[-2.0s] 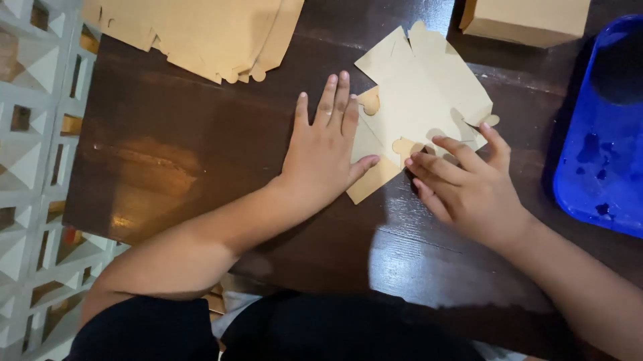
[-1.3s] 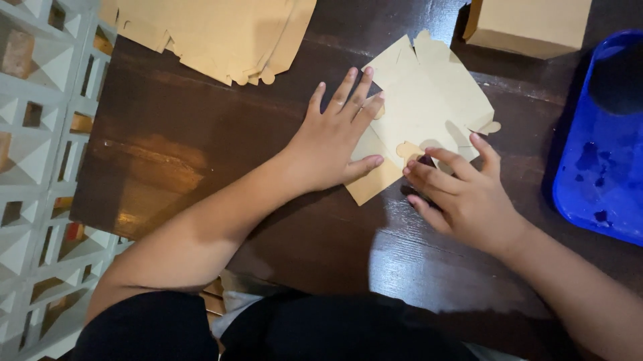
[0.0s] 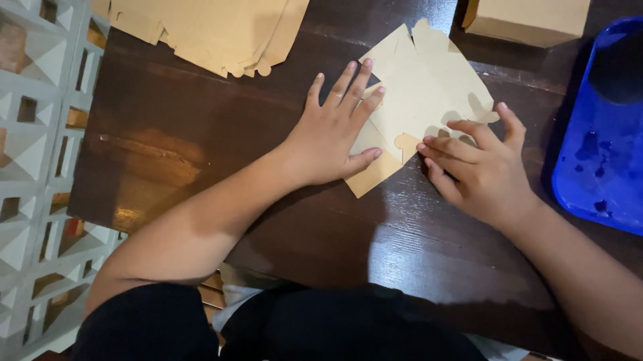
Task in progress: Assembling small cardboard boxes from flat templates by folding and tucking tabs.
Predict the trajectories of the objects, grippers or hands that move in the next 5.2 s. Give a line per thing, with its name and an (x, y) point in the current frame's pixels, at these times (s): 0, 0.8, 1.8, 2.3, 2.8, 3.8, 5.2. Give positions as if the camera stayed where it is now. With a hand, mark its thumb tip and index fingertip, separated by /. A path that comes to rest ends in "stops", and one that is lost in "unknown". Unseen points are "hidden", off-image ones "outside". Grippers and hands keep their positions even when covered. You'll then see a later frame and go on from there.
left hand: (381, 150)/(381, 89) (382, 150)/(388, 98) (383, 147)/(402, 133) (382, 147)/(395, 136) (381, 147)/(396, 135) (381, 149)/(398, 133) (348, 122)/(361, 130)
right hand: (427, 158)/(422, 148) (411, 170)/(403, 144) (415, 169)/(399, 157) (411, 169)/(404, 142) (414, 171)/(403, 156) (418, 164)/(415, 154) (418, 173)/(421, 144)

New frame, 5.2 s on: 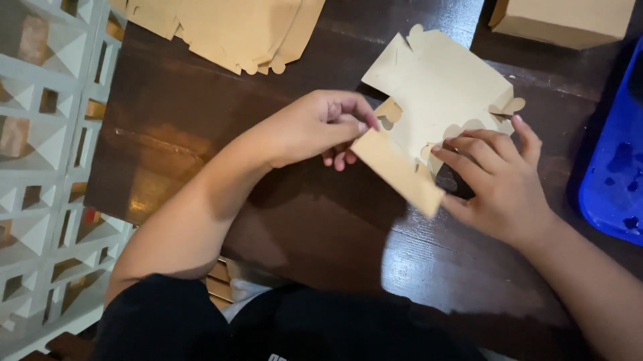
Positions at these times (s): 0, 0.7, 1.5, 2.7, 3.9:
brown cardboard box template: (427, 120) (433, 108) (423, 123) (420, 119) (400, 134)
left hand: (363, 127)/(377, 135) (381, 143)/(384, 133) (386, 138)/(385, 97) (381, 119)/(381, 58) (367, 163)/(356, 129)
right hand: (434, 181)/(439, 151) (447, 164)/(450, 157) (466, 150)/(487, 113) (453, 156)/(455, 140) (444, 172)/(443, 146)

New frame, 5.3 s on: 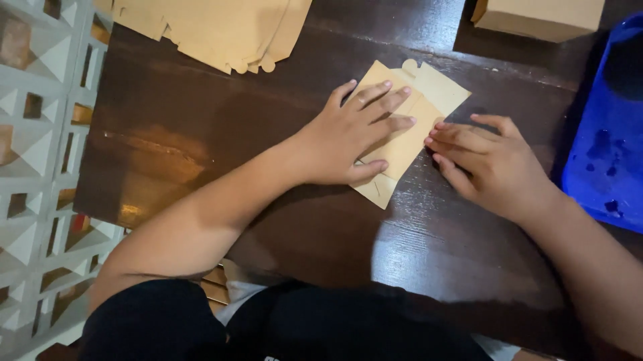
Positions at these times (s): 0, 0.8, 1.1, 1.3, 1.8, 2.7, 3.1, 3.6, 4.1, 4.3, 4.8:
brown cardboard box template: (392, 128) (401, 135) (401, 126) (402, 129) (398, 127) (398, 127) (398, 125) (397, 123) (396, 119) (392, 115) (392, 115)
left hand: (386, 165)/(409, 123) (424, 125)/(416, 109) (424, 114)/(416, 103) (424, 116)/(416, 106) (421, 113)/(417, 96) (420, 114)/(417, 95) (409, 90)/(422, 96) (405, 85)/(419, 96) (432, 133)/(416, 124) (432, 166)/(415, 157) (397, 196)/(409, 189)
right hand: (436, 159)/(427, 145) (430, 150)/(433, 145) (419, 170)/(419, 166) (434, 155)/(432, 149) (428, 159)/(420, 146) (417, 169)/(408, 148) (414, 181)/(397, 137) (415, 178)/(398, 137) (413, 184)/(409, 162) (410, 193)/(421, 181) (400, 223)/(420, 201)

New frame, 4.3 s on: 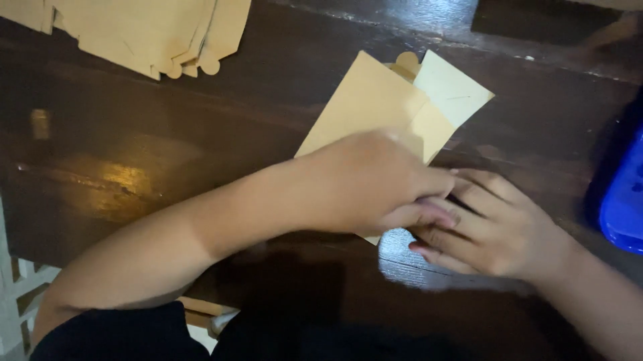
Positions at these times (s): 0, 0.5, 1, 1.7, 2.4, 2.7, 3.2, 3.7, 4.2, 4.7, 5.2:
brown cardboard box template: (388, 132) (388, 132) (388, 132) (391, 144) stops
left hand: (441, 220)/(417, 199) (394, 246)/(409, 234) (417, 187)/(435, 175) (414, 114)/(401, 116) (414, 120)/(403, 118) (415, 119)/(401, 115) (420, 119)/(406, 116) (424, 115)/(406, 118) (421, 116)/(407, 118) (423, 118)/(407, 115) (417, 117)/(404, 118)
right hand: (410, 246)/(425, 227) (398, 281)/(423, 252) (408, 246)/(417, 223) (405, 238)/(389, 168) (409, 226)/(396, 200) (440, 177)/(424, 153) (582, 215)/(471, 144) outside/(455, 110) (641, 118)/(454, 117) (642, 117)/(456, 125) (403, 247)/(396, 217)

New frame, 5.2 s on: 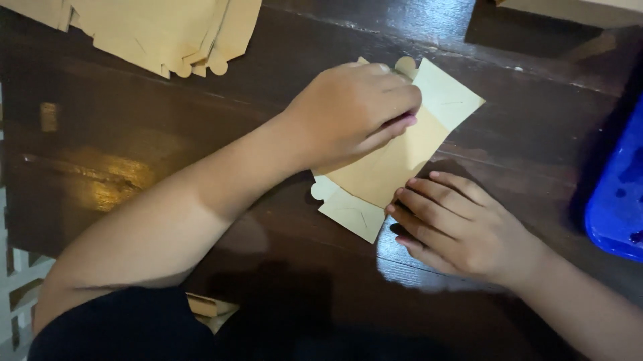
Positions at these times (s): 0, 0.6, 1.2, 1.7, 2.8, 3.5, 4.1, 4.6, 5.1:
left hand: (412, 117)/(400, 118) (414, 119)/(406, 115) (415, 120)/(402, 122) (413, 121)/(403, 117) (417, 123)/(404, 121) (418, 121)/(405, 121) (412, 119)/(417, 105) stops
right hand: (397, 241)/(391, 212) (439, 178)/(432, 160) (436, 183)/(430, 168) (417, 218)/(407, 195) (427, 203)/(417, 183) (441, 182)/(430, 162) (439, 181)/(433, 166) (427, 196)/(418, 185) (409, 222)/(405, 212)

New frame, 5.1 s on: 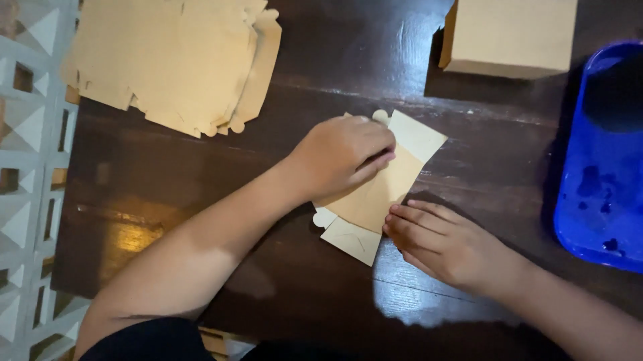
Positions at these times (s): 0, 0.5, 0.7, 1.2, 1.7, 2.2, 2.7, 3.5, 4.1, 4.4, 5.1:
left hand: (390, 157)/(391, 148) (388, 157)/(392, 150) (388, 158)/(391, 148) (389, 160)/(390, 149) (389, 157)/(389, 149) (389, 156)/(386, 152) (388, 156)/(386, 152) (390, 155)/(379, 159) (389, 159)/(384, 153) stops
right hand: (398, 242)/(393, 234) (417, 202)/(414, 191) (402, 243)/(391, 236) (417, 201)/(412, 193) (401, 234)/(397, 225) (416, 200)/(411, 192) (405, 220)/(403, 216) (398, 235)/(389, 223) (390, 242)/(390, 236) (404, 211)/(412, 209) (385, 245)/(388, 238)

